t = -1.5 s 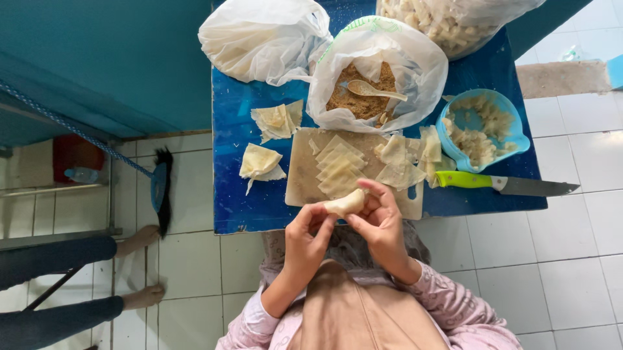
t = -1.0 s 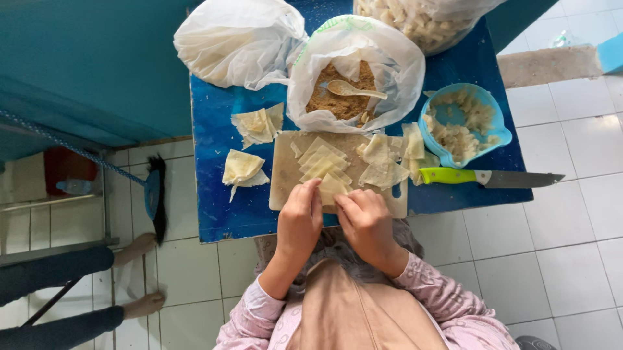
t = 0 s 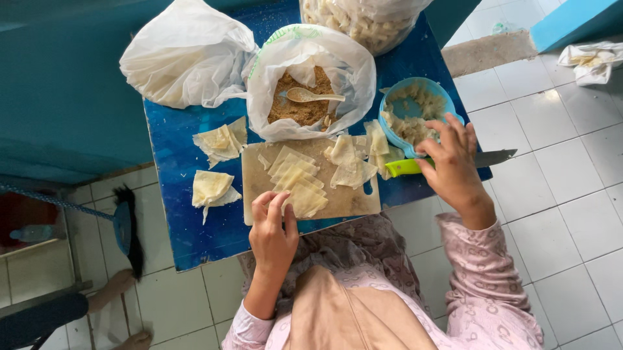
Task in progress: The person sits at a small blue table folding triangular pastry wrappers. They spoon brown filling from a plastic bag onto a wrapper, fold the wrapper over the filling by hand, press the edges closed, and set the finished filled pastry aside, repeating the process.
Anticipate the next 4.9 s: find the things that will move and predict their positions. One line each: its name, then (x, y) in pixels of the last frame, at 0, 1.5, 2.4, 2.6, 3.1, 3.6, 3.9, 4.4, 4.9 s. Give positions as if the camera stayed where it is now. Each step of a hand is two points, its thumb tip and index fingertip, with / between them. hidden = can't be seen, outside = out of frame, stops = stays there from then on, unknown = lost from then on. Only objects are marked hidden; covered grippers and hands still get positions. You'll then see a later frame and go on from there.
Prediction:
pale pastry wrapper piece: hidden hidden (292, 159) (291, 159) (295, 154) (282, 161) (268, 162) (247, 167) (245, 168)
torn pastry wrapper scrap: (351, 174) hidden hidden hidden hidden hidden hidden (345, 176) (378, 114)
left hand: (288, 206)/(286, 194) (298, 203)/(294, 191) (287, 196)/(281, 174) (284, 168)/(271, 149) (286, 152)/(285, 147) (267, 160)/(273, 148) (254, 164)/(252, 147) (249, 183)/(239, 175) (288, 206)/(283, 205)
right hand: (417, 163)/(420, 155) (341, 174)/(297, 186) (353, 159)/(297, 145) (351, 155)/(296, 144) (343, 148)/(297, 132) (330, 157)/(286, 147) (334, 145)/(303, 136) (355, 178)/(342, 169) (386, 105)/(379, 90)

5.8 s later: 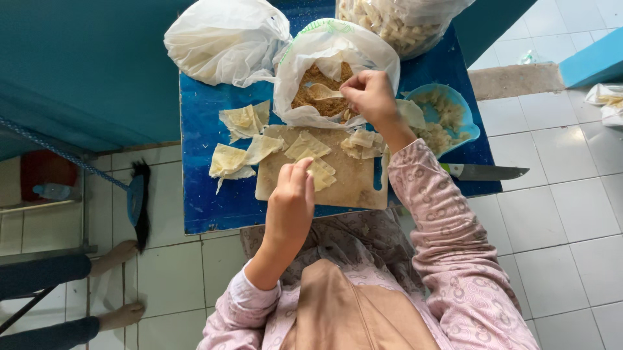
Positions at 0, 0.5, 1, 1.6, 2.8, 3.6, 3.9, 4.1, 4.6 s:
small plastic spoon: (327, 93) (376, 140) (361, 194) (351, 123) (318, 91) stops
triangular pastry wrapper: (321, 179) (351, 186) (346, 190) (353, 190) (349, 188) (348, 185) (346, 184) (347, 183) (345, 190)
left hand: (311, 177)/(309, 158) (339, 180)/(336, 165) (331, 195)/(326, 175) (341, 193)/(337, 171) (339, 205)/(345, 193) (343, 195)/(338, 191) (341, 193)/(337, 190) (341, 190)/(339, 184) (336, 211)/(340, 193)
right hand: (338, 87)/(339, 88) (407, 144)/(405, 142) (387, 214)/(387, 206) (379, 159)/(374, 140) (358, 206)/(356, 196) (353, 201)/(351, 193) (352, 192)/(356, 189) (352, 194)/(353, 187) (353, 203)/(351, 188)

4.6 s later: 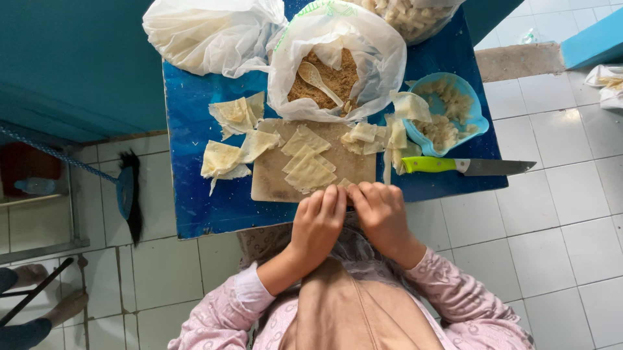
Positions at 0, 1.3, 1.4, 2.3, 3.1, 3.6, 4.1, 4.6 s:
small plastic spoon: (316, 80) (316, 80) (316, 80) (316, 80) (322, 83) (360, 150) (356, 182) (333, 99)
triangular pastry wrapper: (311, 174) (311, 174) (311, 174) (311, 174) (311, 174) (338, 181) (333, 180) (340, 180)
left hand: (336, 208)/(339, 188) (297, 180)/(293, 173) (293, 173)/(290, 167) (307, 175)/(303, 172) (322, 185)/(322, 184) (327, 189)/(321, 172) (326, 182)/(319, 164) (338, 183)/(332, 161)

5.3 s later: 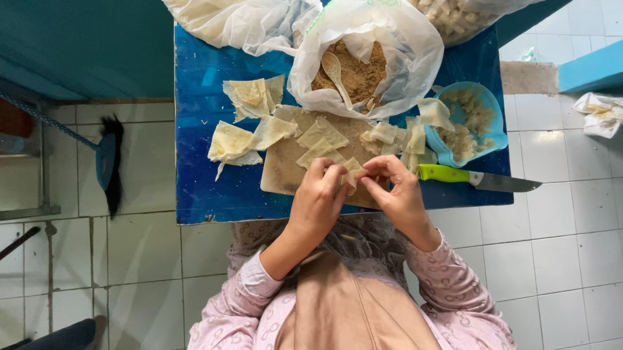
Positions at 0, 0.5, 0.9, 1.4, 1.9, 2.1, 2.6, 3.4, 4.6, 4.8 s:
triangular pastry wrapper: (319, 154) (319, 154) (319, 154) (319, 154) (319, 154) (319, 154) (319, 154) (319, 154) (347, 172) (347, 173)
left hand: (346, 185)/(343, 171) (343, 195)/(346, 181) (348, 177)/(346, 171) (350, 195)/(342, 191) (339, 200)/(343, 185) (337, 200)/(345, 175) (303, 176)/(313, 142) (306, 155)/(305, 140) (332, 170)/(324, 171) (331, 174)/(327, 168)
right hand: (364, 179)/(366, 170) (363, 195)/(359, 183) (361, 182)/(362, 176) (358, 196)/(362, 192) (355, 197)/(357, 187) (359, 202)/(359, 178) (354, 195)/(355, 171) outside (343, 87)/(352, 91) (351, 78)/(352, 78)

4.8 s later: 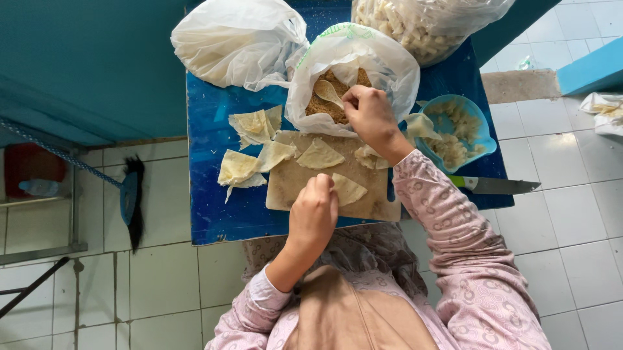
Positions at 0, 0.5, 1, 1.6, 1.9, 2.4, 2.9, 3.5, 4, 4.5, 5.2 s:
small plastic spoon: (331, 94) (347, 113) (353, 196) (355, 197) (360, 190) (336, 89) stops
left hand: (333, 191)/(328, 185) (327, 194)/(322, 181) (325, 195)/(319, 180) (329, 196)/(323, 179) (334, 195)/(328, 180) (333, 198)/(329, 195) (335, 200)/(329, 194) (329, 212)/(335, 195) (336, 202)/(332, 197) (331, 205)/(329, 198) (325, 199)/(327, 191)
right hand: (344, 102)/(345, 101) (371, 124)/(367, 120) (387, 217)/(376, 204) (389, 217)/(380, 205) (391, 199)/(385, 194) (359, 163)/(367, 157) (355, 190)/(350, 181) (355, 209)/(351, 200) (348, 193)/(352, 190) (348, 203)/(347, 195) (346, 197)/(346, 188)

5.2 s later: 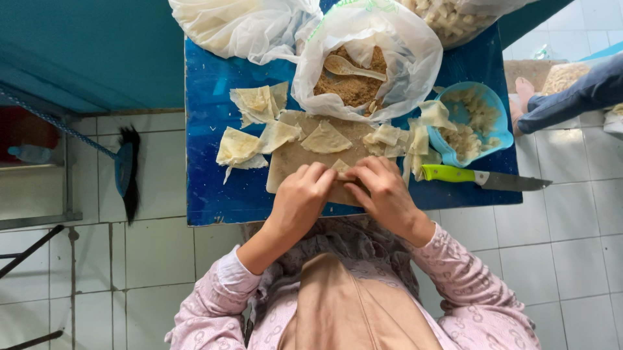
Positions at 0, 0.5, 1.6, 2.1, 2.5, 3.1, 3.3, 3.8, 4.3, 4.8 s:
small plastic spoon: (349, 68) (349, 68) (349, 68) (349, 68) (349, 68) (349, 68) (346, 67) (344, 71) (363, 89) (353, 173)
triangular pastry wrapper: (326, 139) (326, 139) (326, 139) (326, 139) (326, 139) (338, 167) (344, 166) (347, 167) (340, 172) (338, 172)
left hand: (327, 185)/(330, 176) (328, 198)/(330, 176) (307, 170)/(301, 135) (298, 158)/(286, 128) (306, 161)/(300, 132) (303, 162)/(297, 138) (328, 174)/(318, 164) (333, 172)/(330, 160) (323, 180)/(317, 157) (322, 180)/(315, 159)
right hand: (350, 184)/(350, 175) (351, 193)/(349, 177) (344, 182)/(342, 164) (464, 38)/(470, 25) (369, 115)/(363, 109) (362, 168)/(353, 159) (373, 81)/(380, 82) (365, 67)/(363, 64) (395, 85)/(392, 84) (385, 181)/(383, 175)

